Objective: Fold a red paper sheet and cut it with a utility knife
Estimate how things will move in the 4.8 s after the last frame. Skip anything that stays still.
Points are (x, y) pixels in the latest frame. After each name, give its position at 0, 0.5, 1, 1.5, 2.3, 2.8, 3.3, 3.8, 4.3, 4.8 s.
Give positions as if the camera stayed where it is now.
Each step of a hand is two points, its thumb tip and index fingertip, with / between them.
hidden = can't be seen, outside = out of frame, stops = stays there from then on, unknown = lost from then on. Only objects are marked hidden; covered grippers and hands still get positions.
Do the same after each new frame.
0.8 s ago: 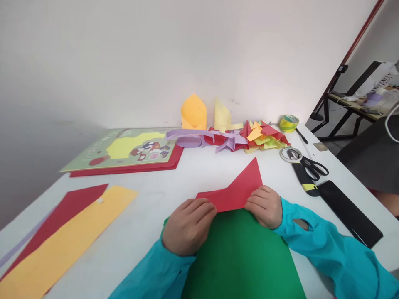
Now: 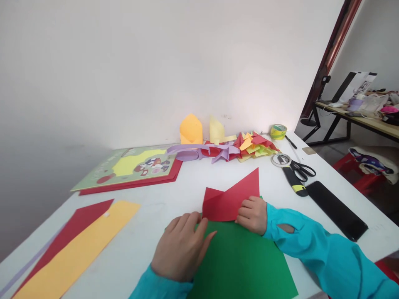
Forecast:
red paper sheet with a pointed corner: (234, 200) (229, 205) (228, 206) (230, 208) (229, 208) (231, 207) stops
left hand: (209, 228)/(203, 222) (241, 244)/(229, 217) (226, 253)/(213, 221) (233, 249)/(218, 219) (228, 246)/(207, 220) (221, 236)/(197, 221) (215, 229)/(185, 223) (244, 228)/(230, 202) (225, 218)/(205, 200) (239, 233)/(230, 205)
right hand: (233, 217)/(242, 220) (230, 226)/(237, 228) (240, 243)/(238, 227) (254, 237)/(250, 228) stops

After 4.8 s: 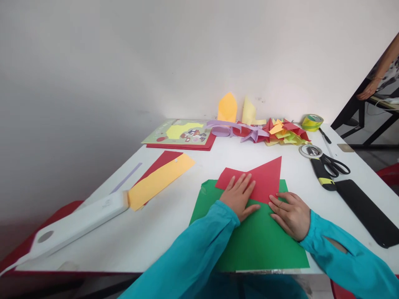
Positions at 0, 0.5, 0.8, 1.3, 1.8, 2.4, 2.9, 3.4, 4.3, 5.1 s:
red paper sheet with a pointed corner: (257, 181) (257, 182) (255, 182) (255, 183) (253, 178) (249, 178) (253, 180) (253, 181) (249, 184) (249, 185)
right hand: (271, 213)/(267, 204) (272, 212)/(267, 204) (274, 210)/(269, 205) (269, 205)/(268, 202) (262, 195)/(261, 193) (258, 193)/(257, 194) (266, 192)/(261, 191) (270, 194)/(264, 192) (273, 195)/(273, 196) (271, 199)/(278, 199)

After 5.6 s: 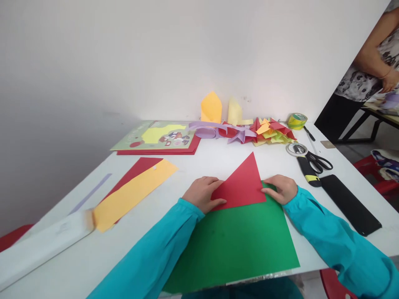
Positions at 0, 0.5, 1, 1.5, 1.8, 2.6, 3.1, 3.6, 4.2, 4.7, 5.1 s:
red paper sheet with a pointed corner: (239, 188) (240, 186) (239, 190) (236, 192) (237, 192) (236, 194) (237, 194) (232, 191) stops
black and yellow utility knife: (309, 172) (309, 172) (309, 172) (308, 172) (311, 177) (285, 210) (284, 211) (280, 211) (278, 212) stops
left hand: (223, 200)/(224, 183) (218, 194)/(224, 196) (212, 199)/(219, 199) (208, 205)/(216, 204) (208, 205)/(216, 205) (207, 211)/(216, 210) (225, 197)/(231, 179) (242, 207)/(250, 192) unknown
right hand: (262, 192)/(262, 183) (282, 169)/(281, 162) (305, 163)/(309, 162) (305, 177)/(308, 167) (311, 180)/(313, 174) (289, 221)/(281, 202) (292, 221)/(281, 203) (288, 219)/(280, 202) (288, 222)/(280, 204) stops

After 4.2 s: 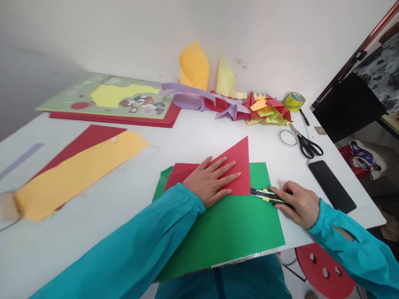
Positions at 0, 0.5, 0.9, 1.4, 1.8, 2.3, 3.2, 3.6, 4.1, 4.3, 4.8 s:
black and yellow utility knife: (271, 197) (271, 197) (271, 199) (269, 198) (268, 198) (265, 199) (261, 202) (258, 201) (262, 193) stops
right hand: (278, 205)/(271, 188) (279, 206)/(271, 188) (278, 207)/(270, 190) (276, 208)/(268, 190) (275, 206)/(267, 189) (273, 208)/(266, 190) (268, 210)/(262, 192) (265, 211)/(260, 193) (270, 201)/(267, 184) (267, 199)/(265, 184) (265, 200)/(261, 184)

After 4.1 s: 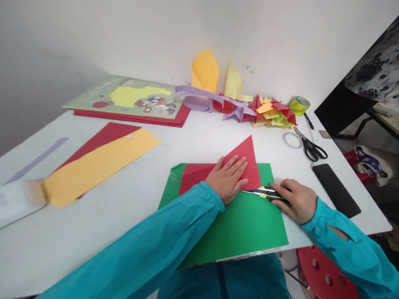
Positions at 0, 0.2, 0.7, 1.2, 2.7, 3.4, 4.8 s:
black and yellow utility knife: (266, 193) (266, 192) (263, 194) (263, 195) (251, 201) (272, 170) (260, 193)
left hand: (245, 179)/(246, 163) (232, 180)/(238, 164) unknown
right hand: (273, 201)/(271, 185) (271, 199)/(269, 184) (268, 200)/(265, 184) (269, 201)/(265, 186) (259, 211)/(256, 194) (277, 177)/(277, 165) (268, 202)/(265, 186)

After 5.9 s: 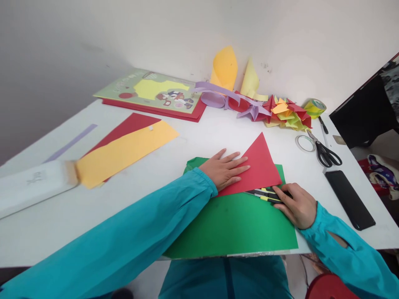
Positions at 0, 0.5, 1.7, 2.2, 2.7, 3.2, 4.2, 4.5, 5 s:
black and yellow utility knife: (269, 195) (267, 196) (259, 196) (256, 197) (254, 197) (252, 197) (246, 198) (244, 200) (235, 212)
right hand: (276, 204)/(272, 187) (275, 205)/(271, 188) (266, 205)/(265, 189) (263, 205)/(261, 189) (261, 205)/(259, 189) (260, 206)/(257, 189) (253, 207)/(251, 190) (251, 208)/(249, 191) (247, 221)/(244, 200)

